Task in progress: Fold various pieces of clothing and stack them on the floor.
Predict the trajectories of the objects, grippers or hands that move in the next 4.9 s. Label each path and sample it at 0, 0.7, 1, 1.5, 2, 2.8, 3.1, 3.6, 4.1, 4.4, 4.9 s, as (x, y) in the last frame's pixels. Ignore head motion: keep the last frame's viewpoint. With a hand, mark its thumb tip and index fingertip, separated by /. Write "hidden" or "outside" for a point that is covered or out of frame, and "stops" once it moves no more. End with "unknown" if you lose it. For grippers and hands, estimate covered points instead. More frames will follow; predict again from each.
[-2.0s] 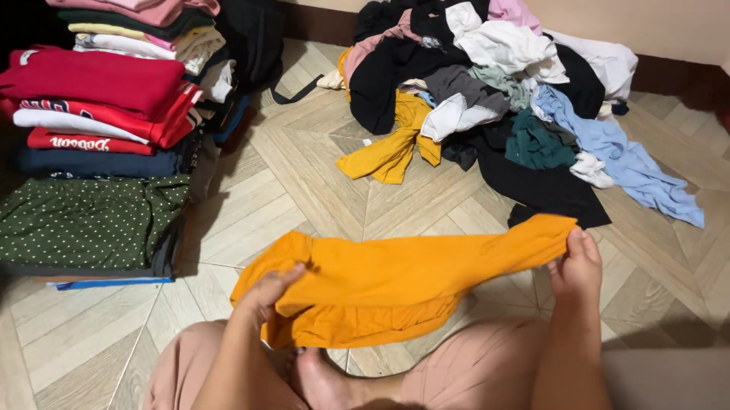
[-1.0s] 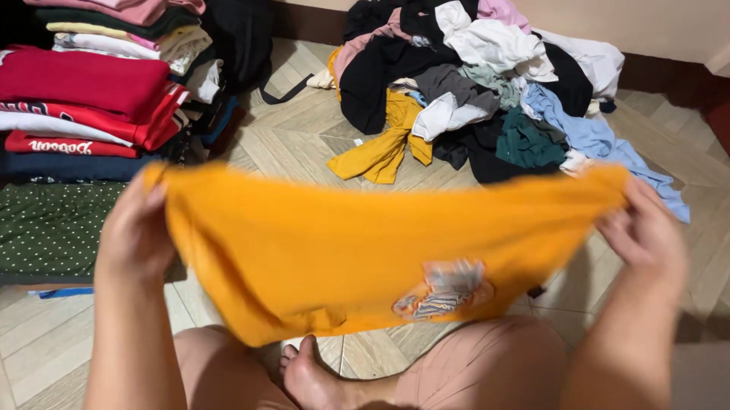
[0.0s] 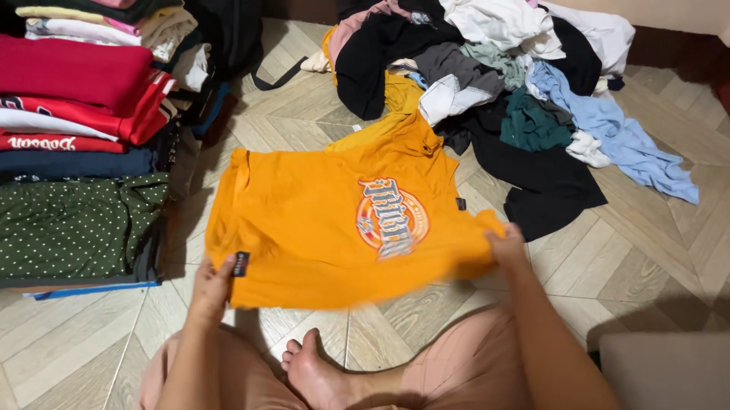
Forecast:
orange printed T-shirt: (348, 228) (358, 268) (355, 268) (368, 280) (370, 283) (368, 275) (378, 251) (403, 281) (413, 279) (422, 260) (405, 125)
left hand: (234, 258)/(232, 255) (246, 232)/(219, 214) (242, 230)/(221, 218) (245, 194)/(246, 200) (243, 213)/(241, 209) (259, 237)/(247, 241) (204, 198)/(211, 189) (260, 289)/(269, 282) (263, 258)/(278, 256) (232, 223)/(242, 208) (163, 86)/(141, 69)
right hand: (485, 229)/(492, 223) (487, 212)/(499, 211) (474, 213)/(488, 210) (503, 245)/(505, 249) (506, 246)/(514, 252) (508, 224)/(513, 229) (576, 198)/(586, 188) (584, 235)/(586, 223) (631, 249)/(638, 242) (720, 197)/outside (708, 71)/(724, 55)

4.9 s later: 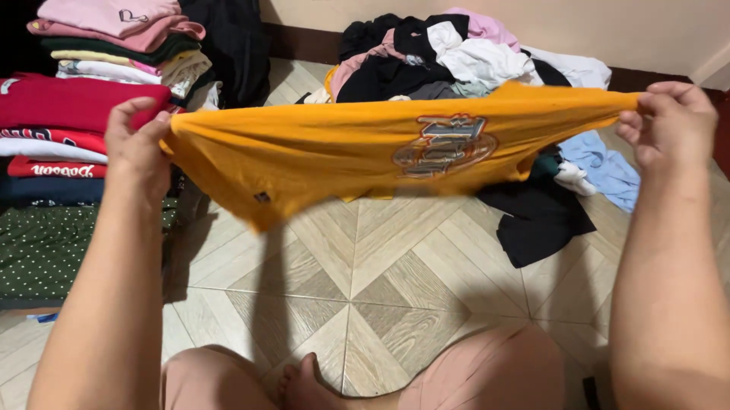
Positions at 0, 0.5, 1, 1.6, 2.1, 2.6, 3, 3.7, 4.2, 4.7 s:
orange printed T-shirt: (382, 148) (356, 235) (347, 262) (346, 263) (349, 269) (350, 265) (349, 269) (337, 271) (339, 270) (350, 270)
left hand: (165, 114)/(146, 99) (222, 296)/(224, 293) (208, 326)/(205, 312) (419, 271)/(427, 251) (424, 270)/(430, 266) (446, 316)/(451, 290) (393, 280)/(385, 248) (420, 203)/(421, 202) (425, 217)/(424, 220) (423, 165)/(413, 157)
right hand: (645, 102)/(656, 89) (523, 274)/(520, 271) (508, 320)/(505, 318) (459, 254)/(469, 250) (472, 258)/(474, 254) (459, 297)/(458, 294) (472, 233)/(472, 236) (434, 261)/(419, 254) (424, 267)/(419, 253) (438, 233)/(442, 237)

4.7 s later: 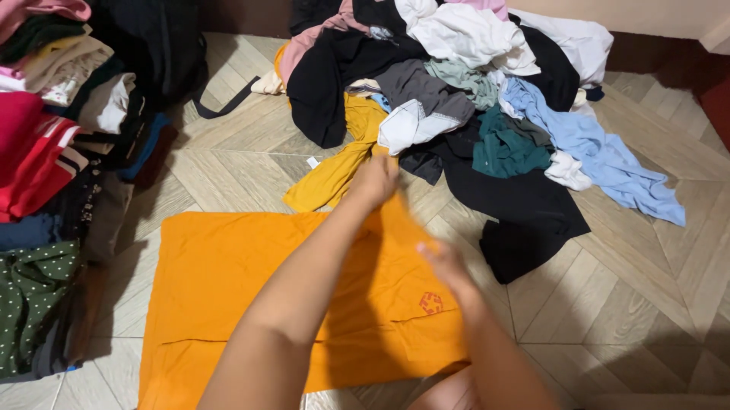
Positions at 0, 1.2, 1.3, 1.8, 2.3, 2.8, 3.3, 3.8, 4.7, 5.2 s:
orange printed T-shirt: (314, 298) (317, 297) (318, 300) (331, 317) (329, 313) (320, 318) (321, 327) (322, 324) (319, 327) (316, 326)
left hand: (398, 168)/(386, 156) (179, 244)/(171, 231) (149, 263)/(151, 247) (213, 318)/(196, 284) (256, 308)/(237, 280) (408, 315)/(412, 285) (444, 331)/(438, 310) (413, 330)/(409, 318) (203, 335)/(153, 328) (169, 344)/(162, 336)
right hand: (419, 246)/(424, 248) (451, 182)/(455, 178) (469, 203)/(472, 198) (474, 260)/(485, 256) (478, 237)/(478, 238) (454, 298)/(450, 289) (451, 319)/(447, 307) (481, 304)/(477, 289) (431, 295)/(441, 273) (384, 329)/(387, 307)

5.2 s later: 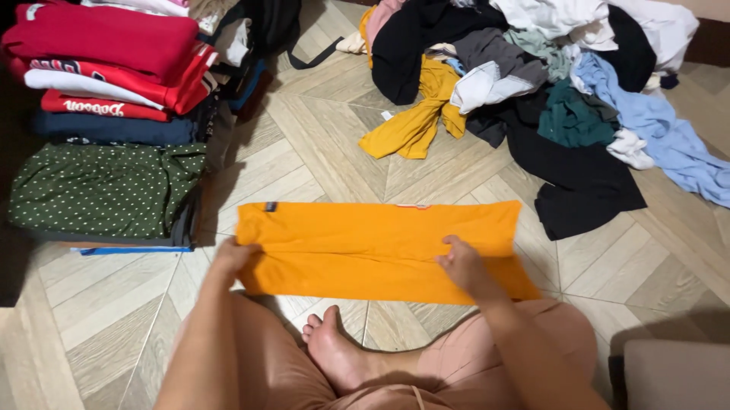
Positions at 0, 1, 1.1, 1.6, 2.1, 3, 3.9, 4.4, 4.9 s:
orange printed T-shirt: (379, 251) (406, 246) (405, 243) (398, 246) (395, 249) (404, 246) (414, 192) (387, 239) (382, 236)
left hand: (259, 247)/(252, 242) (392, 250)/(382, 218) (366, 235)/(355, 208) (359, 233)/(347, 207) (363, 214)/(352, 188) (348, 251)/(331, 239) (367, 222)/(383, 208) (355, 259)/(366, 257) (347, 234)/(333, 224)
right hand: (439, 259)/(444, 241) (456, 232)/(456, 231) (455, 225)/(473, 219) (430, 231)/(455, 208) (404, 220)/(424, 197) (378, 277)/(405, 232) (480, 207)/(471, 201) (431, 243)/(420, 242) (424, 226)/(437, 223)

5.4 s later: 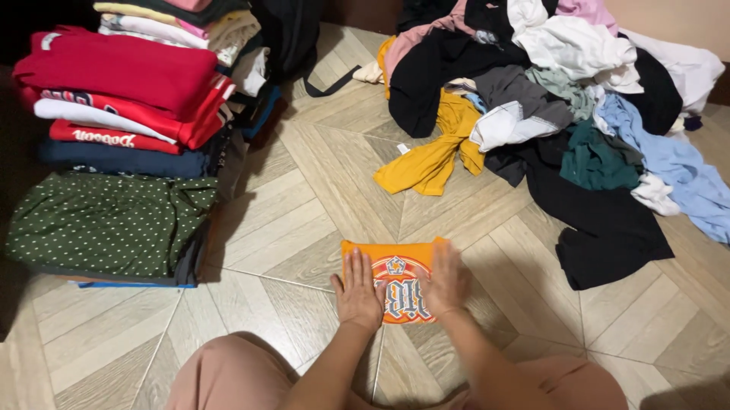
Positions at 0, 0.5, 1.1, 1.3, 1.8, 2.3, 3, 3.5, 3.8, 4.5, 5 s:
orange printed T-shirt: (396, 281) (386, 281) (124, 214) (69, 192) (75, 224) stops
mustard yellow garment: (435, 150) (435, 150) (435, 150) (435, 150) (435, 150) (435, 150) (432, 145) (420, 209) (422, 214) (433, 241) (429, 233)
left hand: (384, 281)/(363, 254) (351, 287)/(335, 275) (86, 230)/(92, 204) (14, 202)/(21, 173) (159, 204)/(139, 184) (225, 217)/(191, 199) (377, 307)/(371, 262) (375, 298)/(361, 259) (389, 280)/(385, 283) (405, 252)/(405, 252) (483, 233)/(486, 260)
right hand: (414, 269)/(436, 244) (419, 269)/(435, 267) (220, 214)/(203, 203) (158, 208)/(148, 192) (240, 249)/(237, 240) (335, 271)/(331, 263) (419, 194)/(414, 175) (383, 306)/(385, 304) (425, 279)/(420, 276) (474, 273)/(473, 269) (477, 280)/(456, 271)

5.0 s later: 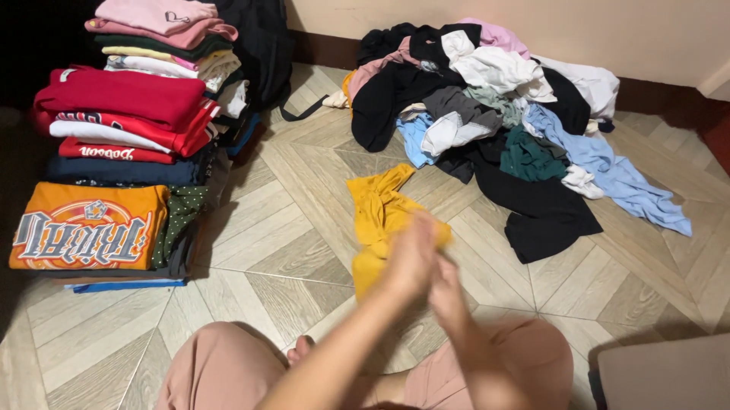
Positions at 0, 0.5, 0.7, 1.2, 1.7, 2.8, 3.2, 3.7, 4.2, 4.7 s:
mustard yellow garment: (384, 222) (445, 279) (443, 274) (393, 301) (465, 250) (380, 286) (363, 299) (366, 292) (334, 280) (372, 292)
left hand: (428, 219)/(435, 243) (442, 352)/(469, 290) (428, 289)/(411, 249) (363, 264)/(349, 253) (393, 317)/(381, 290) (342, 251)/(391, 246) (342, 259)/(373, 253) (321, 251)/(358, 227) (188, 259)/(210, 235) (225, 261)/(244, 250)
right hand: (428, 259)/(412, 255) (411, 242)/(395, 236) (419, 241)/(402, 236) (444, 258)/(417, 251) (481, 222)/(433, 209) (430, 244)/(390, 239) (406, 271)/(400, 263) (430, 283)/(419, 277) (535, 263)/(543, 264) (543, 265)/(534, 242)

